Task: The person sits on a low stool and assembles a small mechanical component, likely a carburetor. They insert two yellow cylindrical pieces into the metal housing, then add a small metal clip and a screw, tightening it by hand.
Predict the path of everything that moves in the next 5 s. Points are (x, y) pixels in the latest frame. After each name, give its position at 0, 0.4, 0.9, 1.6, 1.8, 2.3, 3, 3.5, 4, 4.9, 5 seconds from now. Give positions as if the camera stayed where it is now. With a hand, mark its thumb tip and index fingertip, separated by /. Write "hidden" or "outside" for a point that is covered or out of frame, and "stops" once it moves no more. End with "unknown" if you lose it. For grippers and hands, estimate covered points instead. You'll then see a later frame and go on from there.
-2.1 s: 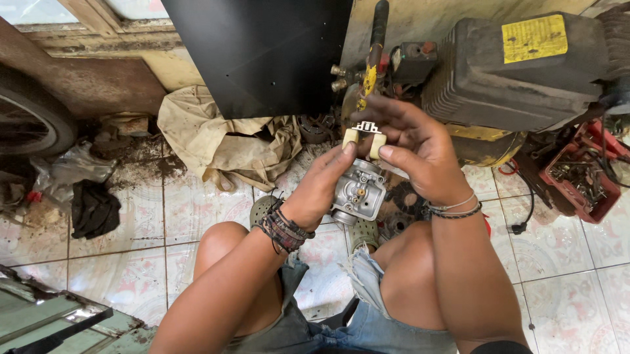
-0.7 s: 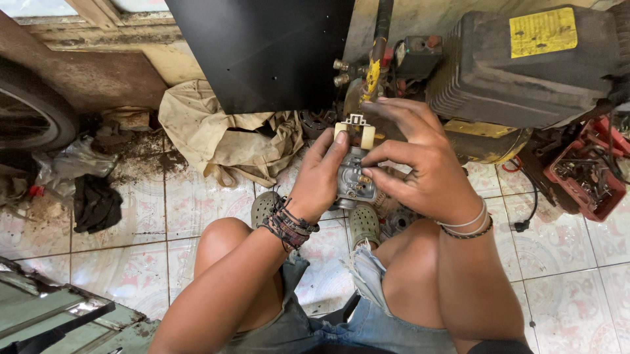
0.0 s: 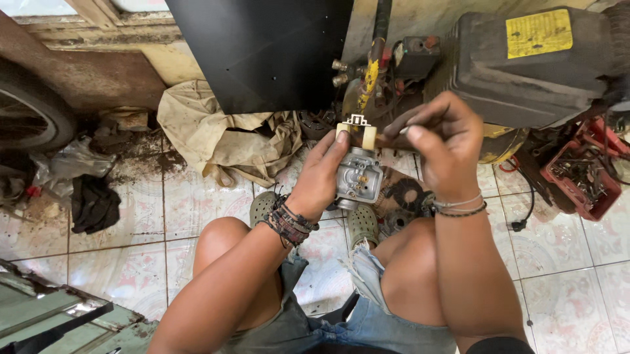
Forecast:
silver carburetor body: (357, 180) (362, 183) (360, 176) (347, 163) (347, 164) (345, 160) (344, 156) (346, 156) (344, 157) (343, 167) (343, 167)
pale yellow twin carburetor float: (355, 134) (363, 136) (356, 133) (361, 155) (355, 163) (355, 168) (353, 164) (352, 165) (352, 165) (362, 161) (372, 155)
small metal float needle valve: (405, 130) (389, 120) hidden hidden hidden hidden hidden hidden hidden hidden hidden
left hand: (346, 133)/(363, 129) (350, 136)/(369, 123) (349, 132)/(367, 125) (324, 123)/(339, 124) (325, 124)/(339, 124) (317, 124)/(335, 123) (318, 125)/(334, 123) (322, 126)/(336, 124) (321, 126)/(336, 126) (328, 125)/(345, 129) (334, 130)/(349, 135)
right hand: (408, 125)/(414, 127) (394, 119)/(388, 113) (371, 130)/(371, 125) (380, 143)/(375, 156) (372, 151)/(369, 161) (375, 149)/(370, 161) (371, 147)/(365, 160) (370, 152)/(364, 162) (368, 151)/(363, 162) (383, 144)/(377, 156) (396, 134)/(387, 146)

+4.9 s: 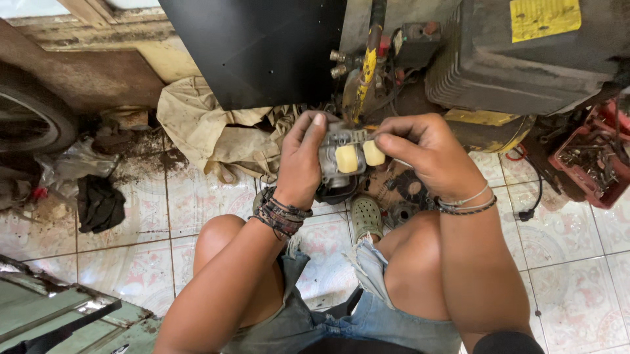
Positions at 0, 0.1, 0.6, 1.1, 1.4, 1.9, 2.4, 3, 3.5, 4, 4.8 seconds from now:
silver carburetor body: (340, 160) (339, 161) (351, 174) (351, 182) (355, 193) (356, 196) (357, 198) (358, 201) (357, 198) (357, 193) (353, 192)
pale yellow twin carburetor float: (359, 154) (368, 148) (365, 125) (365, 142) (374, 156) (376, 160) (379, 164) (379, 166) (377, 161) (377, 158) (371, 150)
small metal float needle valve: hidden hidden hidden (385, 123) (378, 142) (381, 146) (384, 149) (386, 153) (382, 147) (379, 143) (369, 135)
left hand: (323, 118)/(341, 121) (329, 123)/(345, 128) (349, 137)/(357, 118) (350, 140)/(367, 138) (362, 151)/(376, 156) (364, 153)/(377, 158) (366, 154)/(378, 162) (367, 158)/(379, 164) (364, 154)/(377, 159) (362, 152)/(375, 156) (363, 142)/(372, 154)
right hand: (380, 136)/(375, 148) (393, 125)/(385, 138) (383, 121)/(384, 112) (391, 122)/(381, 109) (389, 141)/(391, 131) (385, 146)/(382, 135) (390, 150)/(389, 131) (389, 154)/(389, 136) (385, 149)/(385, 133) (386, 143)/(384, 131) (374, 135)/(368, 125)

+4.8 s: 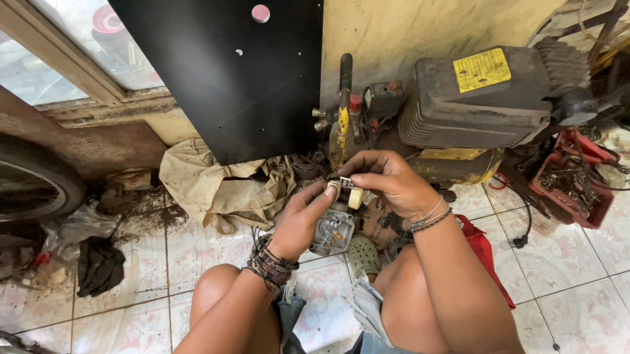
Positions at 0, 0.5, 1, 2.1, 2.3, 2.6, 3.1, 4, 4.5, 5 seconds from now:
silver carburetor body: (334, 230) (321, 224) (318, 224) (324, 222) (324, 223) (324, 222) (323, 222) (322, 215) (317, 209) (311, 205)
pale yellow twin carburetor float: (345, 193) (329, 192) (326, 193) (329, 189) (329, 190) (330, 189) (329, 190) (320, 182) (332, 164) (320, 188)
left hand: (338, 186)/(347, 196) (326, 183)/(330, 187) (324, 183)/(328, 197) (324, 181)/(328, 200) (324, 180)/(328, 200) (320, 179)/(328, 195) (322, 181)/(329, 191) (319, 172)/(318, 176) (300, 173)/(310, 171) (288, 168)/(304, 163)
right hand: (349, 179)/(343, 171) (334, 182)/(326, 176) (331, 183)/(323, 171) (336, 181)/(329, 169) (336, 180)/(329, 168) (336, 178)/(329, 166) (333, 178)/(326, 170) (332, 194)/(325, 168) (344, 169)/(346, 149) (335, 190)/(333, 164)

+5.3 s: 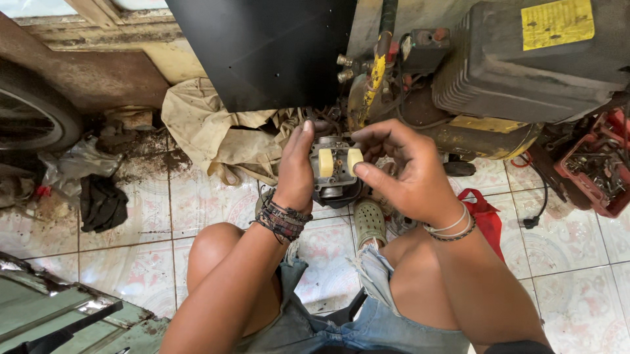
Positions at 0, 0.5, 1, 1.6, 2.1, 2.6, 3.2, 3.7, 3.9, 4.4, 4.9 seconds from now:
silver carburetor body: (334, 168) (334, 166) (332, 167) (331, 167) (329, 167) (332, 172) (331, 172) (330, 171) (331, 172) (332, 173) (354, 186)
pale yellow twin carburetor float: (340, 161) (336, 162) (334, 165) (334, 165) (333, 167) (333, 167) (332, 167) (329, 167) (330, 169) (329, 171) (352, 186)
left hand: (310, 120)/(331, 118) (309, 119)/(329, 113) (306, 119)/(329, 114) (307, 121)/(329, 118) (311, 125)/(330, 124) (328, 130)/(334, 130) (327, 135)/(333, 147) (314, 132)/(323, 143) (324, 129)/(330, 145) (327, 134)/(336, 125) (358, 161)/(358, 164)
right hand: (355, 166)/(358, 136) (349, 167)/(352, 140) (347, 170)/(350, 141) (347, 174)/(349, 146) (347, 173)/(349, 156) (350, 173)/(349, 157) (345, 178)/(352, 164) (340, 178)/(344, 163) (343, 176)/(345, 162) (398, 138)/(397, 123) (424, 180)/(424, 181)

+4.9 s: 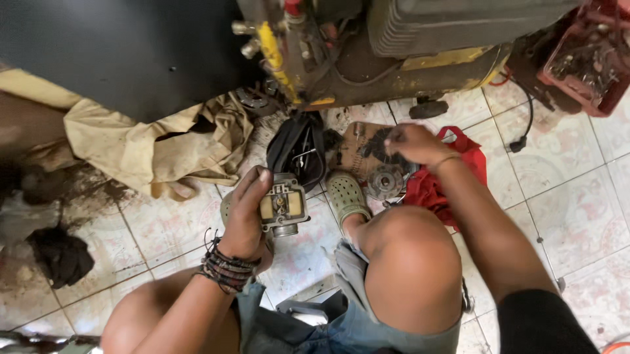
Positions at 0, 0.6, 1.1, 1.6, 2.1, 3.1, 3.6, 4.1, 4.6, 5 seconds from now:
silver carburetor body: (282, 205) (328, 141) (324, 139) (318, 149) (317, 152) (272, 188) (246, 209) (253, 224) (239, 240) (244, 217)
pale yellow twin carburetor float: (280, 205) (327, 140) (323, 137) (316, 146) (316, 150) (269, 185) (242, 207) (248, 223) (235, 240) (240, 214)
thin metal hinge pin: hidden hidden hidden hidden hidden hidden hidden (274, 205) (276, 186) (247, 207)
left hand: (278, 172)/(283, 173) (326, 119)/(329, 126) (321, 117)/(320, 122) (312, 126)/(313, 129) (312, 130)/(313, 129) (254, 160)/(265, 145) (214, 173)/(247, 172) (219, 190)/(250, 185) (210, 203)/(233, 193) (211, 184)/(235, 167)
right hand: (384, 146)/(386, 145) (351, 138)/(351, 137) (350, 143)/(351, 141) (348, 141)/(350, 141) (352, 135)/(354, 132) (369, 141)/(359, 131) (295, 140)/(275, 144) (279, 213)/(254, 162) (272, 191)/(289, 188) (259, 206)/(255, 202)

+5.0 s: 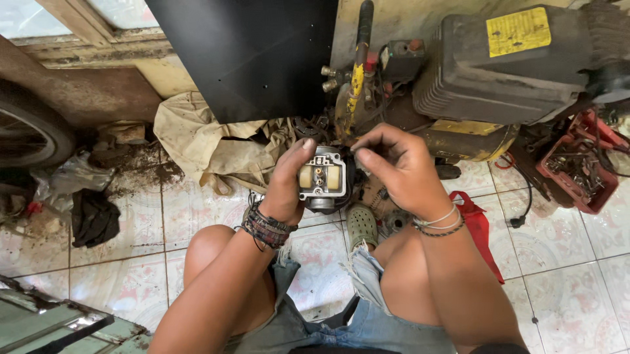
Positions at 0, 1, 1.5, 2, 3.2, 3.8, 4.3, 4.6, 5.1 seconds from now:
thin metal hinge pin: (350, 151) (343, 164) (343, 162) (344, 162) (340, 157) hidden hidden hidden hidden
left hand: (314, 145)/(324, 144) (324, 151)/(328, 155) (325, 149)/(328, 157) (326, 149)/(325, 158) (320, 145)/(327, 150) (309, 142)/(320, 143) (316, 134)/(312, 135) (311, 140)/(311, 138) (310, 143)/(322, 147)
right hand: (360, 151)/(356, 150) (352, 161)/(347, 160) (351, 162)/(346, 159) (352, 164)/(349, 161) (346, 154)/(343, 155) (337, 185)/(342, 143) (340, 185)/(342, 156) (343, 184)/(339, 154) (341, 184)/(338, 161)

